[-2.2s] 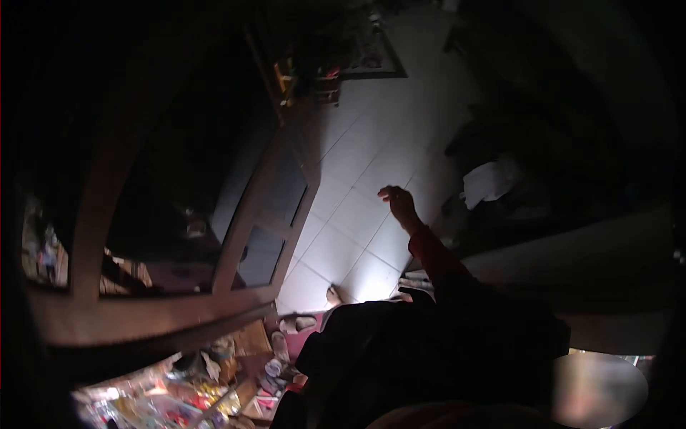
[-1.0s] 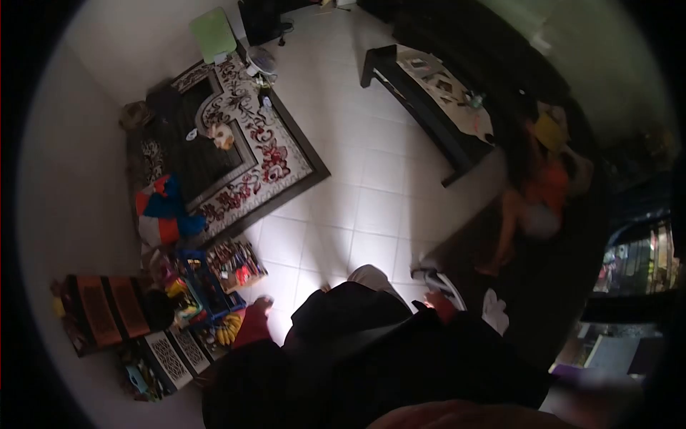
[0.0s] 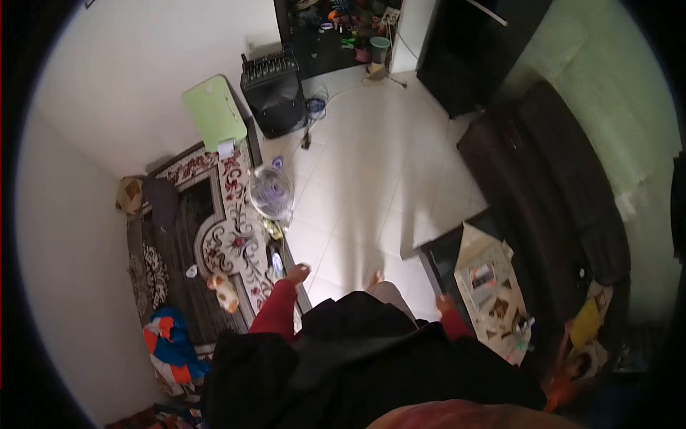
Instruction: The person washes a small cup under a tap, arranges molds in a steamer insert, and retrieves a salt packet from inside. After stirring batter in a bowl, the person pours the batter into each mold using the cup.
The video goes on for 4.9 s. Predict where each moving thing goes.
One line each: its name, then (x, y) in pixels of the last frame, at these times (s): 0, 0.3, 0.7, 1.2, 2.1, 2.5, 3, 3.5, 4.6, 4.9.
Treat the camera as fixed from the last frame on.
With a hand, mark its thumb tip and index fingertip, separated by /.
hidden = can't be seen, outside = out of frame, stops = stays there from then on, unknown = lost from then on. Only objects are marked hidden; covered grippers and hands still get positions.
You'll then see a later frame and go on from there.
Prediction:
olive patterned curtain: hidden outside outside outside outside outside (248, 54) stops
left hand: (308, 271)/(307, 270) (330, 165)/(328, 165) (308, 108)/(305, 109) outside outside outside outside/(282, 1) outside/(289, 1) (288, 5)/(288, 6) (283, 5)/(283, 6)
right hand: (436, 301)/(436, 303) (453, 222)/(456, 222) (395, 60)/(395, 65) outside outside outside outside outside/(311, 0) (290, 14)/(291, 14) (286, 15)/(287, 15)

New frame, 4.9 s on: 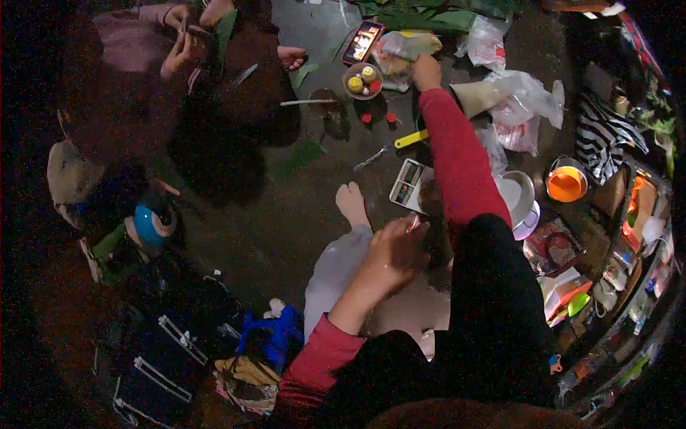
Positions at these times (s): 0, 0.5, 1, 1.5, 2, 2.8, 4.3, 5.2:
green and white salt packet: (394, 64) (564, 282) outside outside outside outside outside outside
olive patterned curtain: (319, 410) (319, 410) (319, 410) (319, 410) outside hidden hidden hidden
left hand: (425, 259)/(424, 225) (473, 295)/(468, 265) outside/(553, 426) outside outside outside outside outside
right hand: (412, 58)/(419, 52) (563, 267)/(569, 261) outside outside outside outside outside outside

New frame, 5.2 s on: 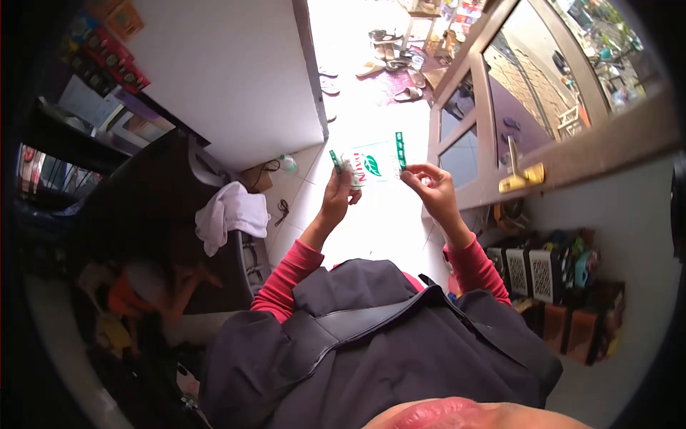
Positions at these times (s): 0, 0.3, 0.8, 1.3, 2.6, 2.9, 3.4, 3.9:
green and white salt packet: (370, 163) (370, 42) outside outside outside outside outside (213, 17)
left hand: (347, 167)/(357, 164) (354, 50)/(362, 52) outside outside outside outside outside (213, 19)/(219, 19)
right hand: (406, 175)/(405, 171) (392, 43)/(394, 44) outside outside outside outside outside outside

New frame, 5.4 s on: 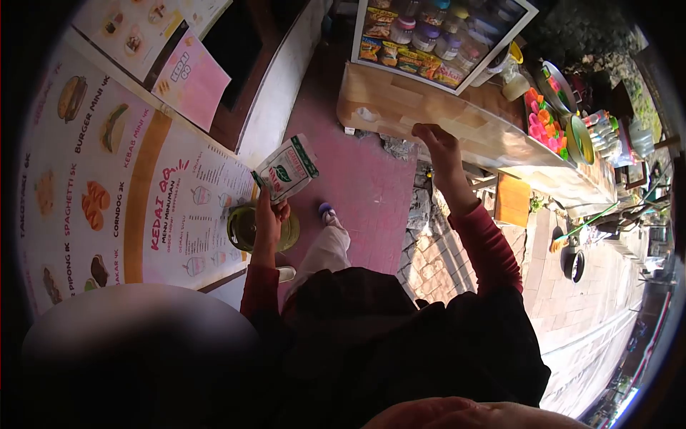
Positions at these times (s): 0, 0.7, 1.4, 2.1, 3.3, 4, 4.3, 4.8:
green and white salt packet: (286, 169) (264, 31) outside outside outside (503, 6) (520, 19) (533, 39)
small plastic spoon: (377, 119) outside hidden hidden (507, 31) (519, 35) (522, 41) (529, 37)
left hand: (263, 183)/(278, 192) (245, 40)/(257, 44) outside outside outside (500, 0)/(497, 2) (518, 13)/(515, 14) (534, 36)/(529, 36)
right hand: (419, 127)/(413, 131) outside outside outside (506, 28)/(504, 33) (518, 32)/(517, 35) (520, 37)/(518, 38) (527, 33)/(525, 33)

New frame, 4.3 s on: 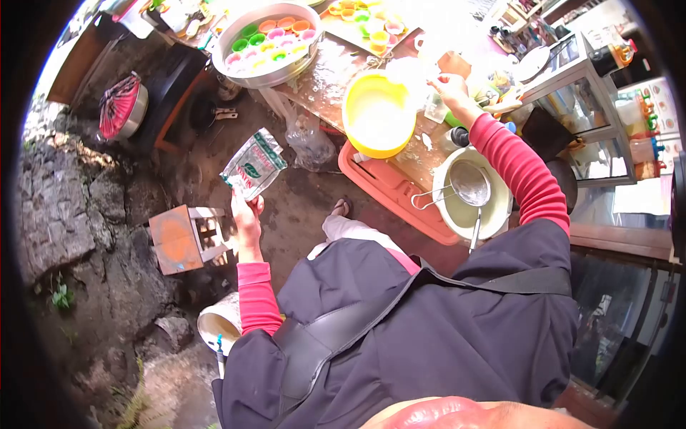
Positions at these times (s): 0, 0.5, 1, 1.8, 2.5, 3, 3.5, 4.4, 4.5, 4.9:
green and white salt packet: (254, 164) (289, 93) (338, 39) (369, 33) (364, 33) (364, 35) (370, 32) (353, 56) stops
small plastic spoon: (415, 79) (408, 68) (388, 47) (377, 45) (420, 63) (419, 73) (412, 61) hidden hidden hidden
left hand: (235, 186)/(249, 186) (266, 103)/(279, 111) (313, 39)/(323, 51) (346, 18)/(350, 33) (338, 27)/(343, 41) (340, 30)/(345, 44) (346, 26)/(351, 41) (332, 55)/(338, 67) (336, 56)/(335, 69) (339, 70)/(329, 74)
right hand: (428, 82)/(431, 85) (420, 71)/(430, 73) (399, 55)/(404, 57) (384, 51)/(395, 54) (438, 73)/(443, 80) (439, 82)/(444, 89) (431, 69)/(437, 76) (416, 343)/(445, 306) (408, 379)/(443, 341) unknown

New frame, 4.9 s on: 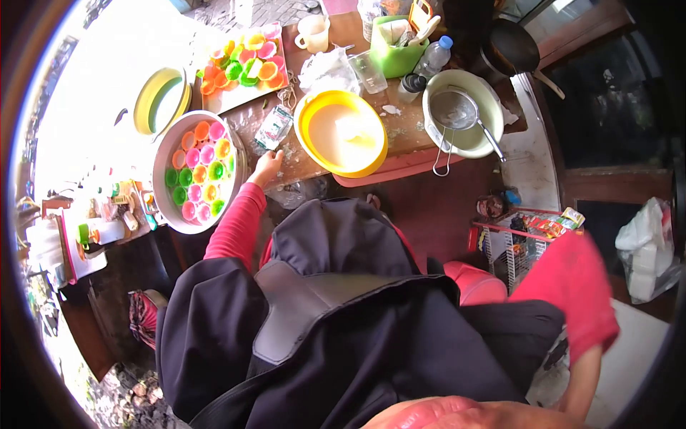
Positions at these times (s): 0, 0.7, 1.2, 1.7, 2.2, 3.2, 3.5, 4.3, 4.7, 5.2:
metal whisk: (486, 134) (483, 127) (492, 121) (474, 110) (395, 107) (356, 112) (360, 112) (360, 113) (351, 126) (358, 113)
left hand: (281, 150)/(277, 158) (367, 138)/(367, 138) (363, 134)/(366, 134) (364, 134)/(363, 131) (357, 133)/(357, 133) (340, 133)/(335, 133) (336, 124)/(334, 123) (321, 114)/(316, 107) (320, 114)/(315, 105) (319, 113)/(311, 105)
right hand: (552, 409)/(544, 410) (489, 135)/(493, 131) (503, 129)/(507, 126) (497, 128)/(499, 129) (436, 112)/(435, 107) (367, 100)/(370, 98) (369, 101)/(372, 101) (367, 103)/(373, 103) stops

